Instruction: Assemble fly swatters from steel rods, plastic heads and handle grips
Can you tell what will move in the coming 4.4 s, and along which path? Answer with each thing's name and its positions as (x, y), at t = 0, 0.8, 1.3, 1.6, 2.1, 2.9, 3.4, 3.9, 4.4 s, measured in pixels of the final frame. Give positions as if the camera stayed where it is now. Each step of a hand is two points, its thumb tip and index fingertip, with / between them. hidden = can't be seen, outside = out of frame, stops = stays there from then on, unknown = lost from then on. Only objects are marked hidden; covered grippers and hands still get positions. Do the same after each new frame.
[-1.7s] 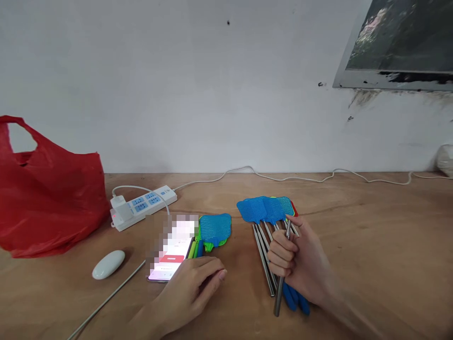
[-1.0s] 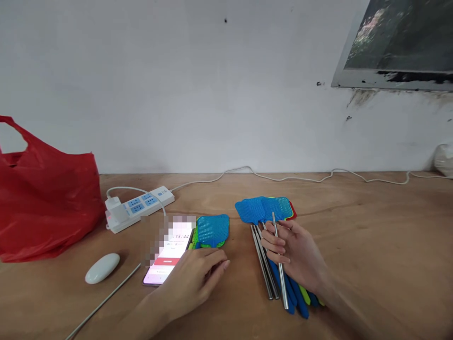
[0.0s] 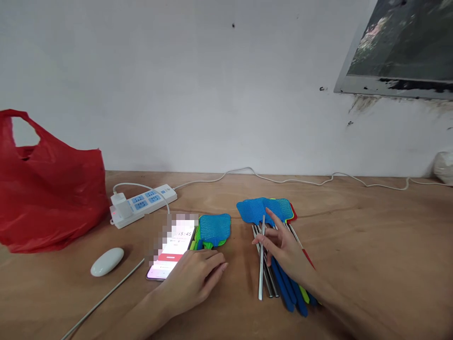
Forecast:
steel rod: (262, 258) (259, 258) (257, 261) (257, 261) (257, 261) (257, 261) (241, 264) (265, 263) (265, 263)
blue plastic swatter head: (251, 211) (251, 211) (251, 211) (251, 211) (251, 211) (250, 208) (249, 199) (250, 194) (238, 202)
steel rod: (268, 243) (268, 243) (268, 243) (268, 243) (268, 243) (270, 243) (275, 235) (273, 234) (268, 243)
blue handle grip: (282, 285) (282, 285) (282, 285) (282, 285) (282, 285) (289, 281) (301, 273) (301, 279) (301, 288)
left hand: (224, 264)/(222, 275) (225, 269)/(219, 282) (224, 266)/(220, 278) (224, 267)/(222, 278) (225, 269)/(221, 282) (227, 273)/(221, 286) (217, 271)/(237, 262) (220, 267)/(230, 268) (221, 266)/(229, 269)
right hand: (258, 236)/(260, 212) (256, 253)/(247, 244) (261, 243)/(253, 235) (270, 237)/(262, 231) (270, 252)/(275, 257) (267, 242)/(273, 248) (270, 233)/(272, 233) (263, 236)/(268, 241) (259, 247)/(270, 252)

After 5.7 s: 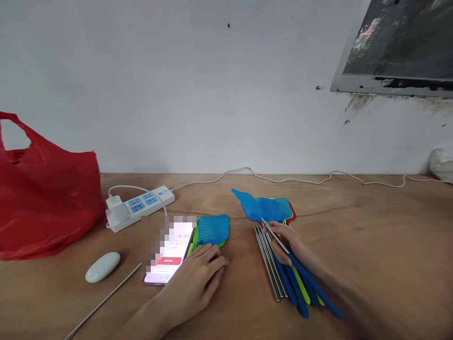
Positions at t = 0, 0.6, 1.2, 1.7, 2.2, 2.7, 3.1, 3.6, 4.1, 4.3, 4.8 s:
blue plastic swatter head: (248, 204) (245, 206) (242, 209) (228, 232) (226, 234) (226, 236) (229, 255) (234, 237) (216, 225) (216, 228) (217, 229)
steel rod: (280, 244) (285, 250) (280, 253) (277, 268) (275, 273) (283, 246) (284, 256) (283, 246) stops
blue handle grip: (316, 288) (332, 299) (328, 301) (325, 312) (323, 317) (311, 307) (318, 307) (314, 306) stops
left hand: (221, 267)/(228, 275) (221, 268)/(228, 275) (221, 264)/(227, 271) (214, 237)/(215, 254) (216, 236)/(214, 250) (215, 233)/(210, 245) (217, 238)/(215, 239) (221, 256)/(230, 246) (210, 239)/(215, 232) (209, 242)/(216, 234) (215, 250)/(222, 237)
right hand: (268, 226)/(264, 234) (265, 229)/(277, 252) (260, 231)/(275, 257) (254, 254)/(263, 267) (250, 256)/(271, 275) (261, 231)/(262, 243) (257, 246)/(247, 252) (258, 241)/(246, 240) (258, 242)/(245, 243) (258, 242)/(248, 245) (260, 235)/(251, 249)

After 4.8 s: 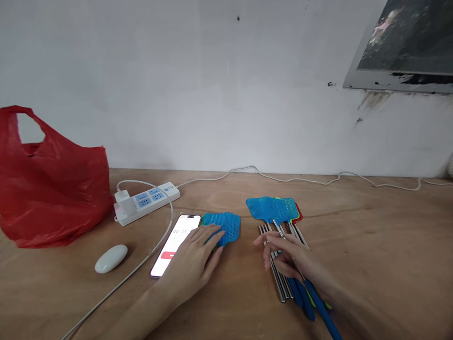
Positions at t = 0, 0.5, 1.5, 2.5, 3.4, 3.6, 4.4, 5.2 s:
steel rod: (289, 247) (290, 243) (260, 247) (285, 249) (293, 267) (295, 267) (254, 239) (245, 247)
blue handle grip: (321, 308) (275, 286) (221, 271) (205, 269) (207, 261) stops
left hand: (220, 247)/(227, 235) (227, 254)/(232, 242) (238, 266)/(235, 275) (217, 242)/(219, 235) (217, 246)/(221, 249) (218, 246)/(221, 250) (217, 243)/(222, 251) (228, 256)/(219, 273)
right hand: (266, 234)/(256, 247) (285, 216)/(280, 239) (264, 239)/(262, 244) (288, 219)/(289, 234) (277, 221)/(273, 242) (275, 223)/(270, 244) (273, 230)/(262, 234) (265, 243)/(256, 238)

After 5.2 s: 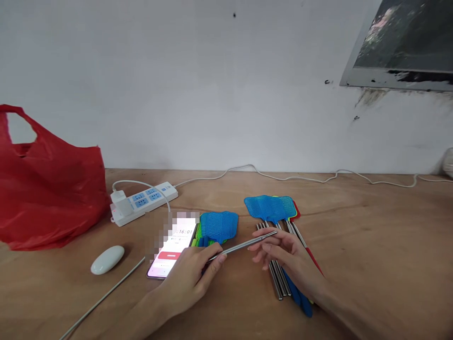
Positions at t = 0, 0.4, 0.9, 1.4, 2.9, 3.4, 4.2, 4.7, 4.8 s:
steel rod: (242, 246) (243, 247) (244, 247) (246, 248) (244, 265) (244, 266) (232, 282) (234, 286) (233, 288)
left hand: (225, 255)/(217, 273) (225, 257)/(217, 274) (225, 258)/(217, 273) (225, 259)/(218, 275) (233, 268)/(231, 275) (228, 273)/(225, 284) (234, 284)/(225, 299) (239, 287)/(227, 306) (238, 289)/(227, 308)
right hand: (262, 242)/(253, 237) (262, 240)/(255, 240) (263, 241)/(254, 239) (264, 241)/(255, 241) (253, 265)/(261, 278) (278, 265)/(293, 281) (278, 276)/(284, 293) (274, 284)/(269, 291) (274, 285)/(273, 298)

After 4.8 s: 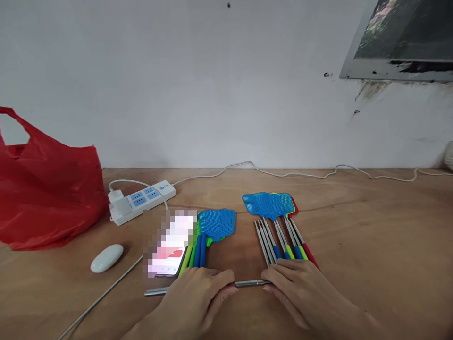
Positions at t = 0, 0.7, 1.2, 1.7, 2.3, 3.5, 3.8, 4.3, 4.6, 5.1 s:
steel rod: (230, 284) (229, 284) (240, 265) (237, 277) (243, 267) (271, 262) (265, 271) (265, 272) (263, 260) (260, 249)
left hand: (234, 285)/(223, 304) (228, 286)/(217, 293) (206, 268)/(201, 277) (208, 278)/(202, 288) (215, 281)/(224, 280) (215, 256)/(223, 262) stops
right hand: (270, 281)/(269, 294) (269, 274)/(287, 300) (294, 269)/(294, 277) (291, 280)/(295, 298) (295, 252)/(287, 266) (281, 223)/(289, 264) (268, 246)/(271, 286) (274, 243)/(280, 280) (272, 231)/(267, 266) (253, 221)/(252, 228)

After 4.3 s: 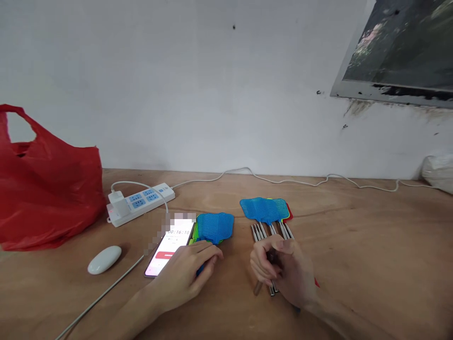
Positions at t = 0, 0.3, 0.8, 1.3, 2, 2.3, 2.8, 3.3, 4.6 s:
steel rod: (264, 270) (262, 259) (258, 250) (260, 264) (258, 260) stops
blue fly swatter: (272, 249) (272, 249) (272, 249) (272, 249) (272, 249) (272, 249) (272, 249) (275, 248) (284, 245)
right hand: (272, 243)/(278, 277) (271, 232)/(265, 265) (252, 224)/(250, 231) (253, 240)/(247, 229) (251, 239)/(251, 235) (267, 228)/(269, 233) (268, 236)/(272, 242) (268, 233)/(273, 240) (264, 221)/(260, 228)

